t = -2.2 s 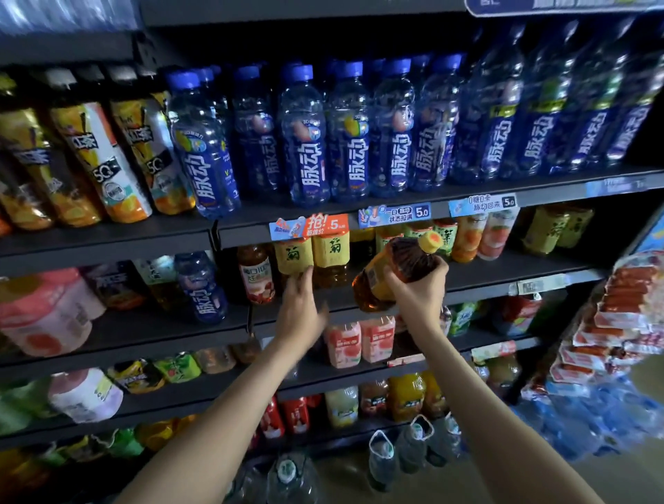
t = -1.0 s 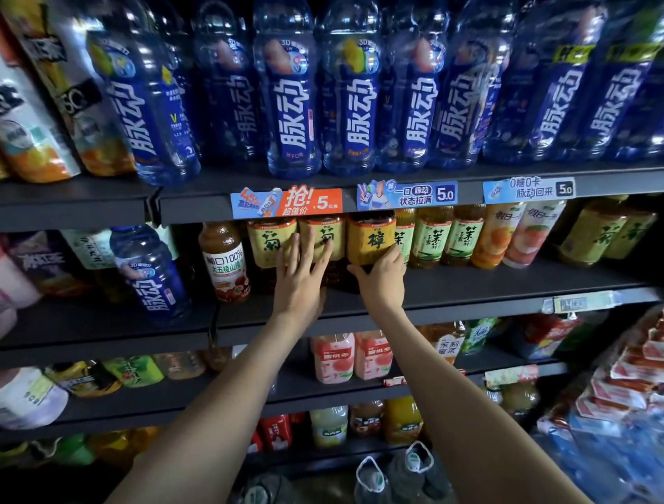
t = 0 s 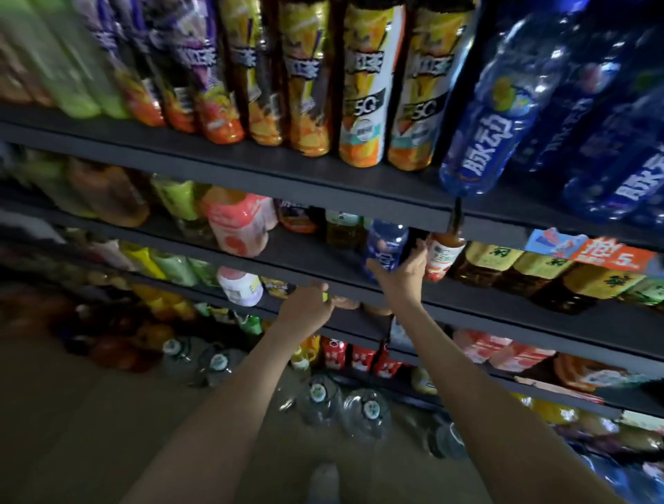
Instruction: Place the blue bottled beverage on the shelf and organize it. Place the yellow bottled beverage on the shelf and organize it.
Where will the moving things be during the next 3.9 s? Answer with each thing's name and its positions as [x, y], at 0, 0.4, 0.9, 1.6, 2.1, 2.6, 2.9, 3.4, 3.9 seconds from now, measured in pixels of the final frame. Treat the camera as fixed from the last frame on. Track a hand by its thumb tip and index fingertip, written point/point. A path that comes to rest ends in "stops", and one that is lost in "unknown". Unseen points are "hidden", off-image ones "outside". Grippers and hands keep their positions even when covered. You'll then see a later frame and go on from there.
blue Mizone bottle with peach label: [386, 247] [394, 253] [444, 300] outside [595, 127] [587, 124] [581, 125] stops
left hand: [328, 294]/[323, 284] [329, 292]/[328, 278] [431, 339]/[414, 297] [538, 207]/[516, 164] [510, 158]/[471, 106] [507, 160]/[466, 116] [601, 184]/[608, 131] outside outside
right hand: [368, 265]/[412, 244] [377, 256]/[413, 244] [420, 323]/[454, 293] [634, 196]/outside [558, 138]/[624, 119] [545, 170]/[605, 153] [621, 174]/outside outside outside

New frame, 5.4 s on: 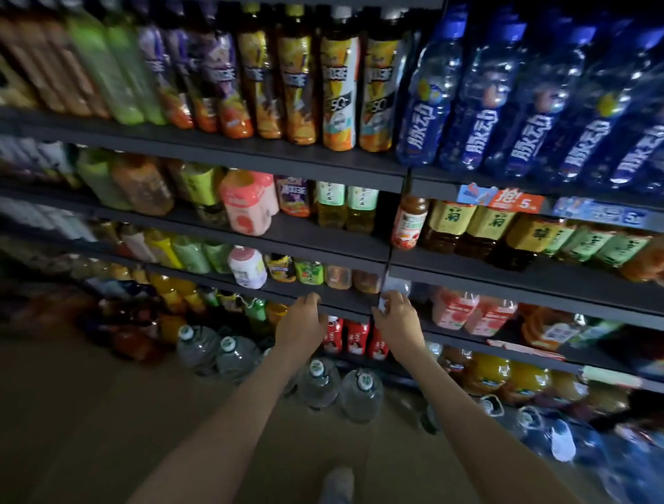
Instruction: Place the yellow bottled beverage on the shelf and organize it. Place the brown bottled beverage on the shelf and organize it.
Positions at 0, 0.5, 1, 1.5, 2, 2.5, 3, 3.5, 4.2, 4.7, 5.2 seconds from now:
pale yellow drink bottle with yellow cap: [204, 191] [204, 191] [204, 191] [212, 187] [177, 221] [274, 272] [431, 327] [504, 292] [606, 321] [565, 345] [568, 377]
left hand: [323, 309]/[318, 298] [193, 258]/[192, 249] [115, 213]/[117, 204] [140, 203]/[142, 195] [149, 230]/[158, 211] [254, 304]/[281, 271] [413, 359]/[430, 332] [493, 322]/[496, 293] [593, 357]/[578, 317] [590, 381]/[551, 332] [534, 384]/[530, 353]
right hand: [376, 307]/[383, 296] [253, 253]/[264, 242] [169, 208]/[195, 199] [187, 180]/[229, 186] [153, 215]/[192, 218] [231, 271]/[263, 278] [398, 320]/[449, 332] [475, 291]/[523, 300] [591, 323]/[632, 330] [554, 352]/[586, 347] [555, 372]/[594, 380]

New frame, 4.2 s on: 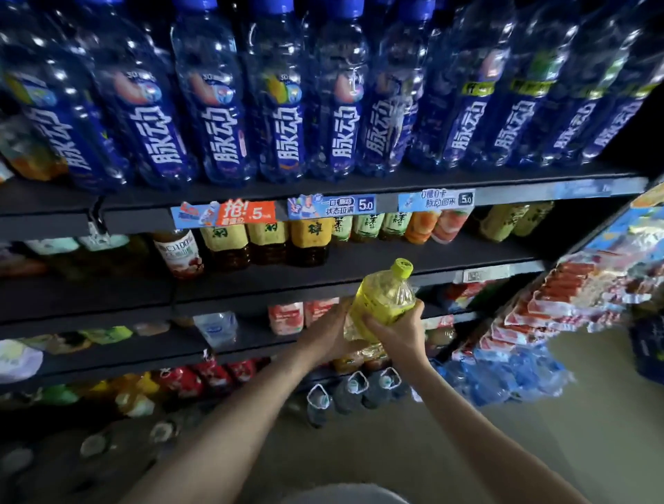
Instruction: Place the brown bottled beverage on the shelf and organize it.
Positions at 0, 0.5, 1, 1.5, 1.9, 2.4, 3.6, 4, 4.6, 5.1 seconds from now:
pale yellow drink bottle with yellow cap: [380, 301] [353, 337] [359, 371] [446, 311] [532, 278] [485, 283] [233, 282] [215, 264] [202, 269] [176, 257]
brown hawthorn juice bottle with white cap: [179, 253] [179, 253] [179, 253] [179, 253] [179, 253] [179, 253] [179, 253] [179, 253] [174, 238] [85, 280]
left hand: [372, 344]/[360, 303] [369, 373]/[339, 328] [329, 393]/[325, 356] [418, 352]/[418, 303] [519, 324]/[503, 271] [506, 322]/[480, 298] [157, 318]/[145, 310] [136, 279]/[115, 263] [191, 259]/[169, 242] [120, 305]/[98, 284]
right hand: [360, 314]/[398, 305] [338, 354]/[370, 332] [340, 376]/[380, 364] [431, 325]/[468, 314] [523, 291]/[553, 279] [481, 306]/[497, 280] [203, 289]/[261, 267] [181, 271]/[243, 258] [168, 280]/[230, 261] [140, 262]/[202, 252]

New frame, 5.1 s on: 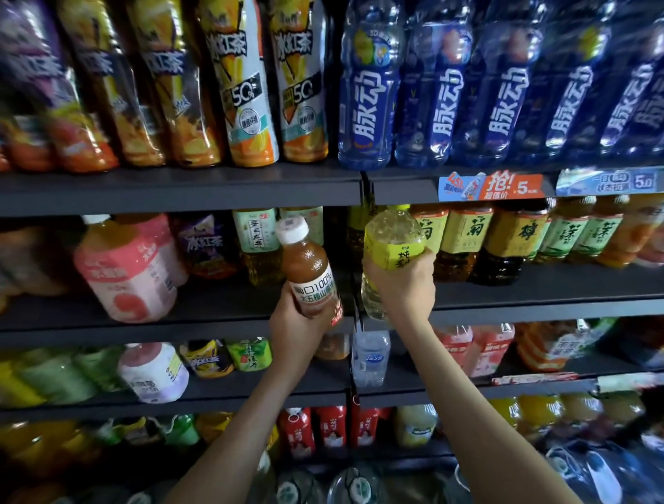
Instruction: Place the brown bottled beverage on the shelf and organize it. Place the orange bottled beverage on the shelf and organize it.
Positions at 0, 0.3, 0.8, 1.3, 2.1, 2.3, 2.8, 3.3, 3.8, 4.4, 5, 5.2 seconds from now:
pale yellow drink bottle with yellow cap: [392, 255] [377, 244] [363, 244] [363, 244] hidden hidden hidden hidden hidden hidden hidden hidden
brown hawthorn juice bottle with white cap: [309, 272] [306, 274] [287, 285] [147, 246] outside outside outside outside outside outside outside outside
left hand: [337, 304]/[311, 282] [330, 304]/[305, 281] [315, 317]/[291, 297] [164, 324]/[148, 272] outside outside outside outside outside outside outside outside
right hand: [365, 255]/[418, 251] [347, 242]/[394, 238] [336, 274]/[367, 254] [119, 287]/[179, 246] outside outside outside outside outside outside outside outside

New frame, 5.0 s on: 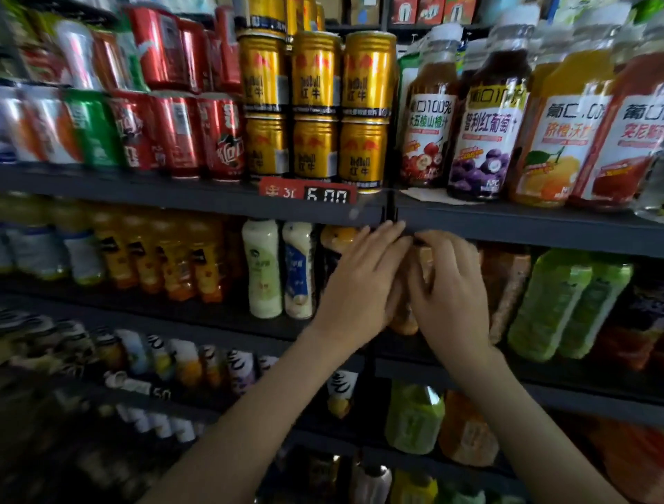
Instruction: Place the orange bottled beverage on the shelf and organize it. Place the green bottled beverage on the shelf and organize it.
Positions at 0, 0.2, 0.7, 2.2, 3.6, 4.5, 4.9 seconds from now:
left hand: [396, 274]/[402, 239] [365, 331]/[367, 294] [191, 445]/[189, 420] [76, 264]/[72, 250] [134, 265]/[105, 240] [275, 277]/[259, 265] [299, 294]/[260, 257]
right hand: [417, 258]/[422, 235] [375, 311]/[373, 290] [274, 409]/[278, 387] [102, 275]/[127, 259] [178, 271]/[205, 260] [297, 285]/[322, 274] [330, 296]/[359, 280]

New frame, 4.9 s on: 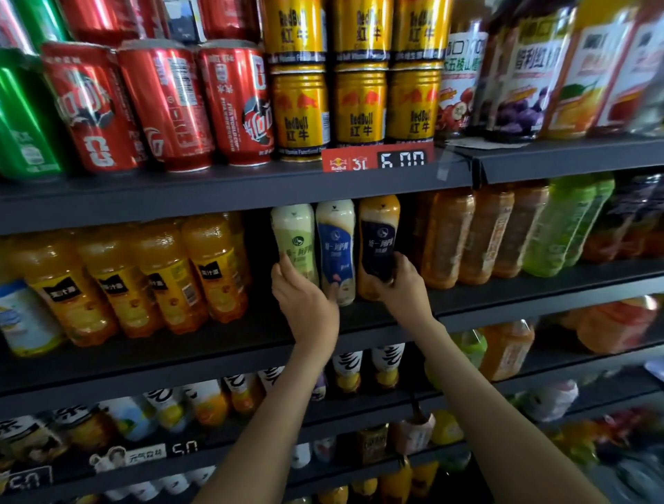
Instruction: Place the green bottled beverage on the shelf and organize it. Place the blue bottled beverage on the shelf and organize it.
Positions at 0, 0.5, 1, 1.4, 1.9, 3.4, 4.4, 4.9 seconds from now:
left hand: [339, 282]/[283, 254] [488, 275]/[478, 242] [513, 250]/[541, 203] [578, 246]/[603, 214] [616, 256]/[658, 208] outside outside outside
right hand: [371, 274]/[390, 250] [534, 257]/[558, 240] [540, 242]/[557, 224] [580, 252]/[585, 231] outside outside outside outside

